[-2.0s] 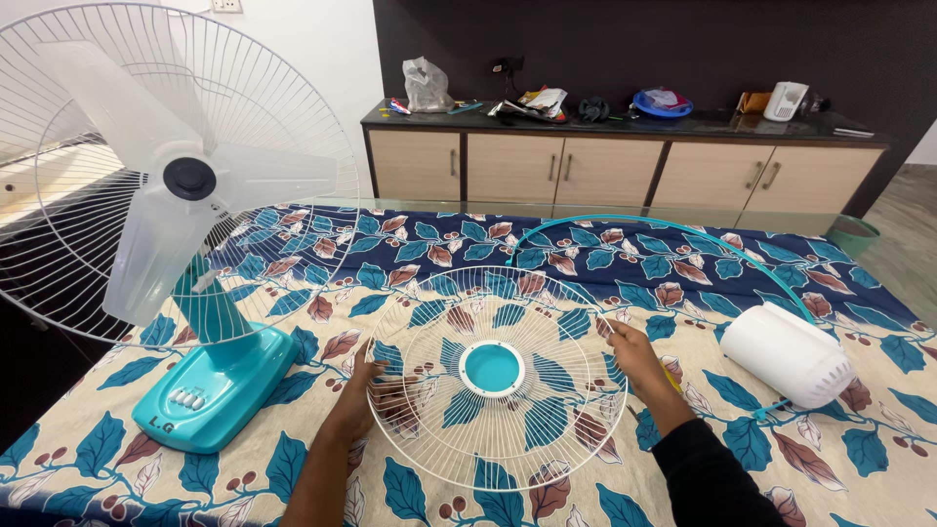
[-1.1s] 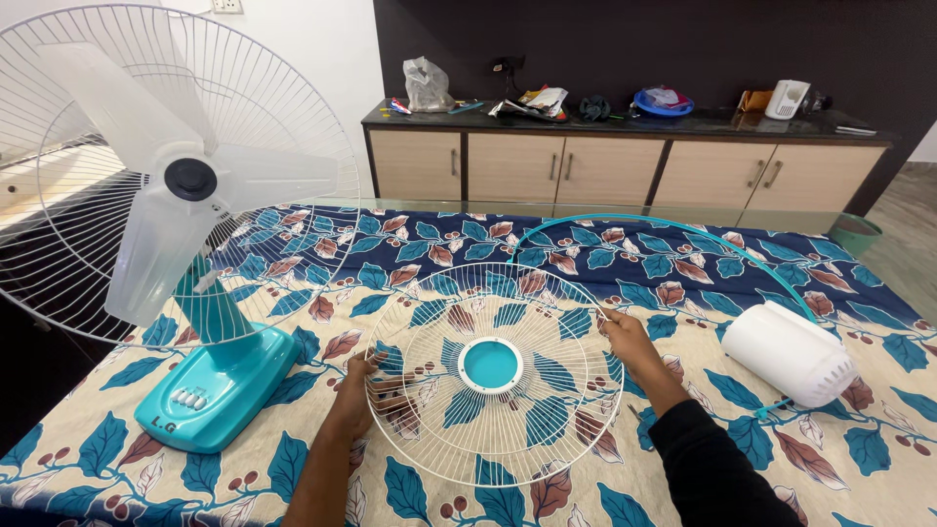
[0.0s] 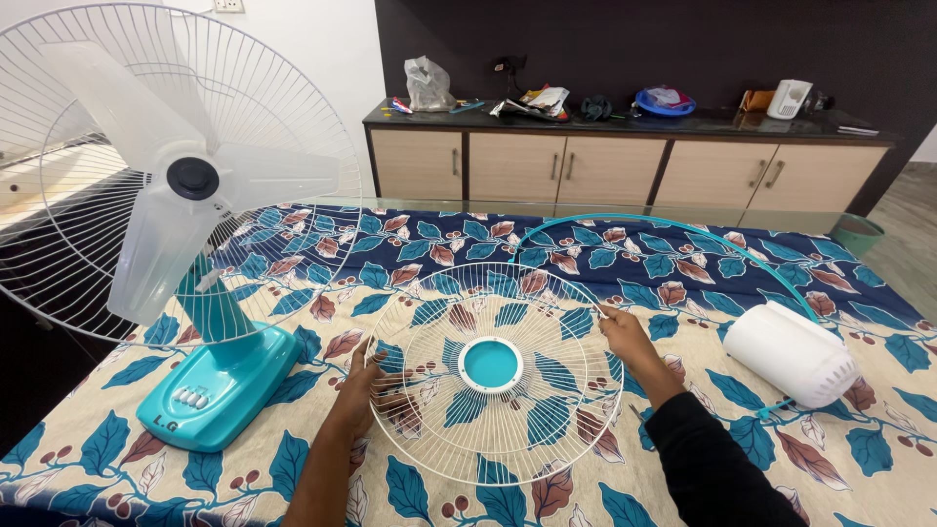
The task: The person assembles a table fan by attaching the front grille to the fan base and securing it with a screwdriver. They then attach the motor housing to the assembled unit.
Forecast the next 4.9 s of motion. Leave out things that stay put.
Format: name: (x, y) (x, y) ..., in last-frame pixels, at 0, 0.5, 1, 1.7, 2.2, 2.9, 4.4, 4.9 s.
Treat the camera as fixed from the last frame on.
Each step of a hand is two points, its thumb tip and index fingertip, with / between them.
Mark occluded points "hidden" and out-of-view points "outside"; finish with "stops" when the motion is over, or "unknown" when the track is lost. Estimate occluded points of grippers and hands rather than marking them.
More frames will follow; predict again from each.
right hand: (600, 321)/(594, 308) (600, 321)/(594, 308) (599, 324)/(594, 310) (600, 323)/(594, 311) (601, 324)/(595, 314) (601, 328)/(595, 317) (624, 292)/(619, 295) (574, 308)/(544, 324)

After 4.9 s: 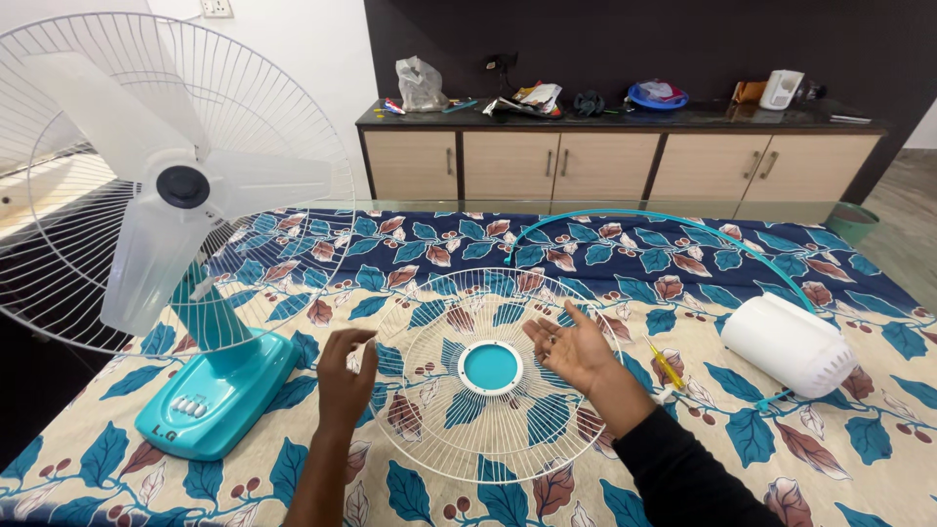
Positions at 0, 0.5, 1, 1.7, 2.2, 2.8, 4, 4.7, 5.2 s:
left hand: (371, 344)/(372, 334) (506, 352)/(518, 339) (504, 349)/(509, 340) (457, 364)/(463, 358) (450, 364)/(461, 364) (453, 370)/(461, 368) (458, 369)/(469, 352) stops
right hand: (570, 303)/(540, 321) (537, 307)/(497, 330) (519, 322)/(499, 331) (490, 382)/(490, 360) (490, 387)/(491, 369) stops

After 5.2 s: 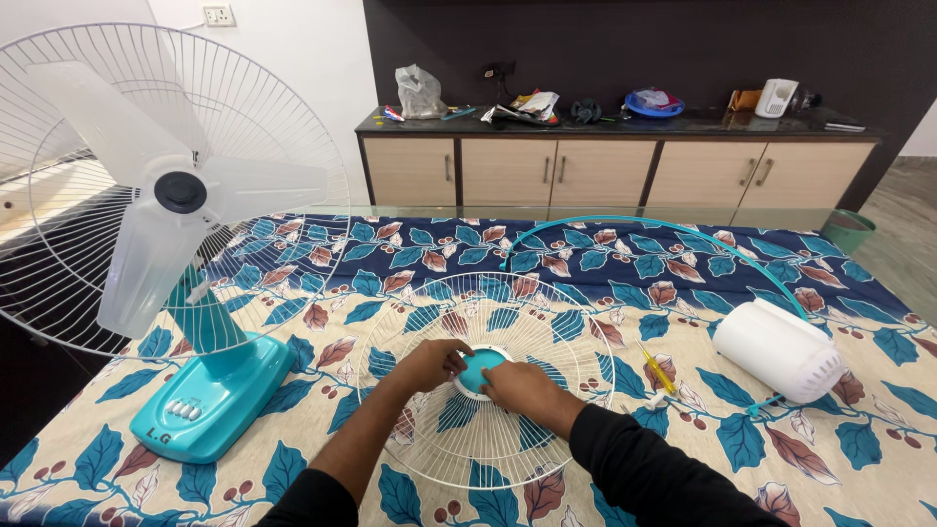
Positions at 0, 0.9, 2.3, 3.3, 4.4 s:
left hand: (452, 374)/(470, 355) (455, 374)/(478, 364) (450, 380)/(482, 373) (450, 388)/(485, 368) (482, 329)/(483, 315)
right hand: (485, 390)/(489, 379) (484, 391)/(495, 386) (483, 391)/(501, 395) (484, 390)/(497, 387) (521, 303)/(496, 319)

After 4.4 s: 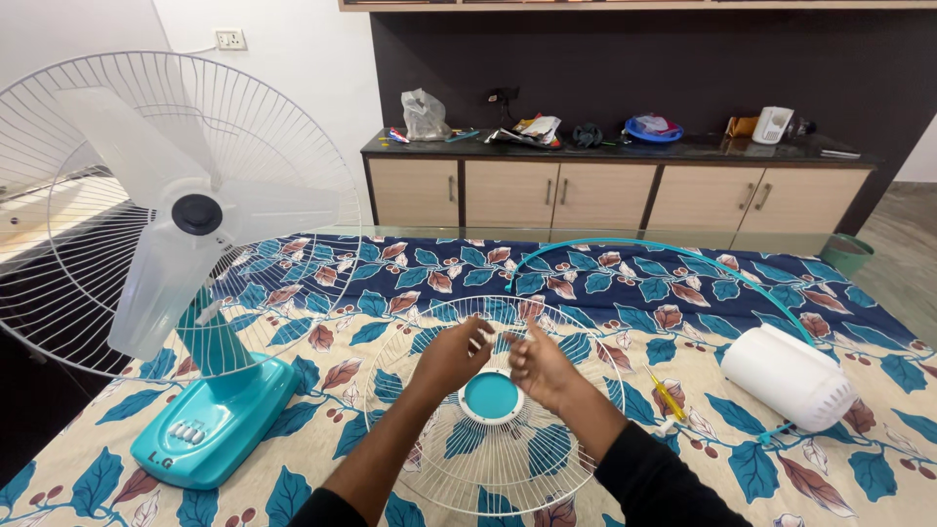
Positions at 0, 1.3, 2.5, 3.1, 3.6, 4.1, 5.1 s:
left hand: (488, 349)/(490, 334) (517, 378)/(519, 367) (506, 413)/(511, 402) (504, 412)/(510, 403) (503, 413)/(513, 407) (498, 412)/(512, 408) (511, 409)/(517, 400)
right hand: (527, 322)/(502, 339) (535, 325)/(496, 349) (529, 418)/(517, 390) (530, 412)/(522, 387) (580, 350)/(595, 340) (616, 351)/(599, 350) (613, 364)/(608, 356)

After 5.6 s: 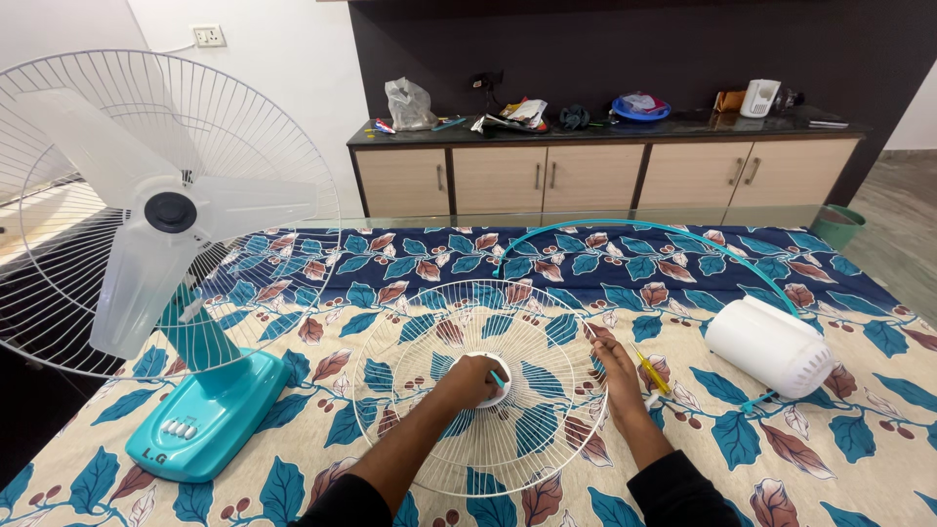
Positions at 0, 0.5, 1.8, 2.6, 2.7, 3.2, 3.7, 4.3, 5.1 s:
left hand: (498, 391)/(505, 381) (500, 389)/(511, 374) (503, 395)/(504, 370) (498, 392)/(492, 369) (499, 395)/(492, 369) (499, 395)/(497, 363) (503, 391)/(505, 358) (496, 397)/(490, 368) (503, 382)/(483, 359)

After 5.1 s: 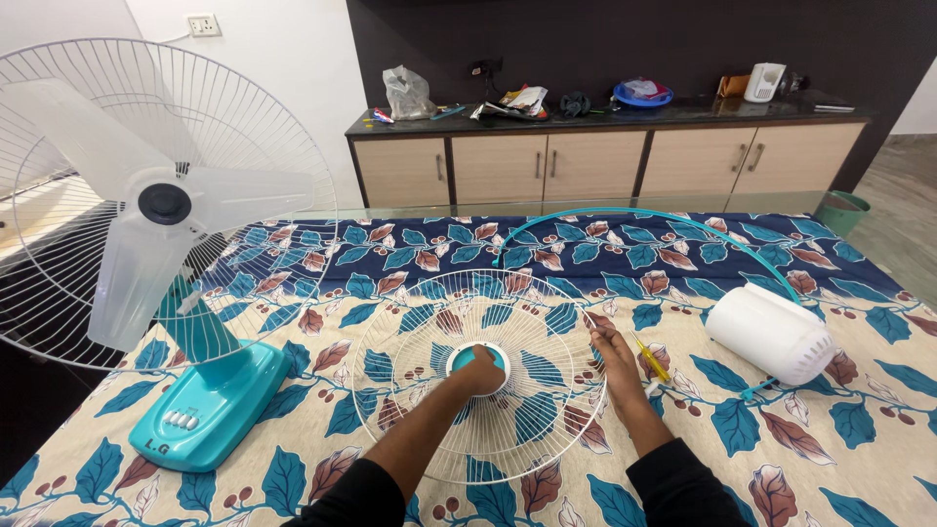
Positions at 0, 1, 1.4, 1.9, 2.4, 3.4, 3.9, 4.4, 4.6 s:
yellow screwdriver: (651, 360) (651, 360) (651, 360) (651, 360) (651, 360) (651, 354) (528, 320) (454, 348) (455, 350)
left hand: (503, 373)/(483, 350) (500, 390)/(488, 339) (498, 382)/(514, 340) (500, 384)/(514, 351) (472, 331)/(470, 311) (362, 369)/(355, 342) (370, 357)/(357, 332) (443, 384)/(451, 364) (442, 386)/(450, 367)
right hand: (595, 333)/(590, 331) (597, 334)/(591, 331) (596, 335)/(590, 333) (597, 338)/(590, 334) (610, 330)/(601, 331) (653, 363)/(665, 361) (535, 313)/(536, 314) (461, 353)/(457, 333) (460, 356)/(457, 332)

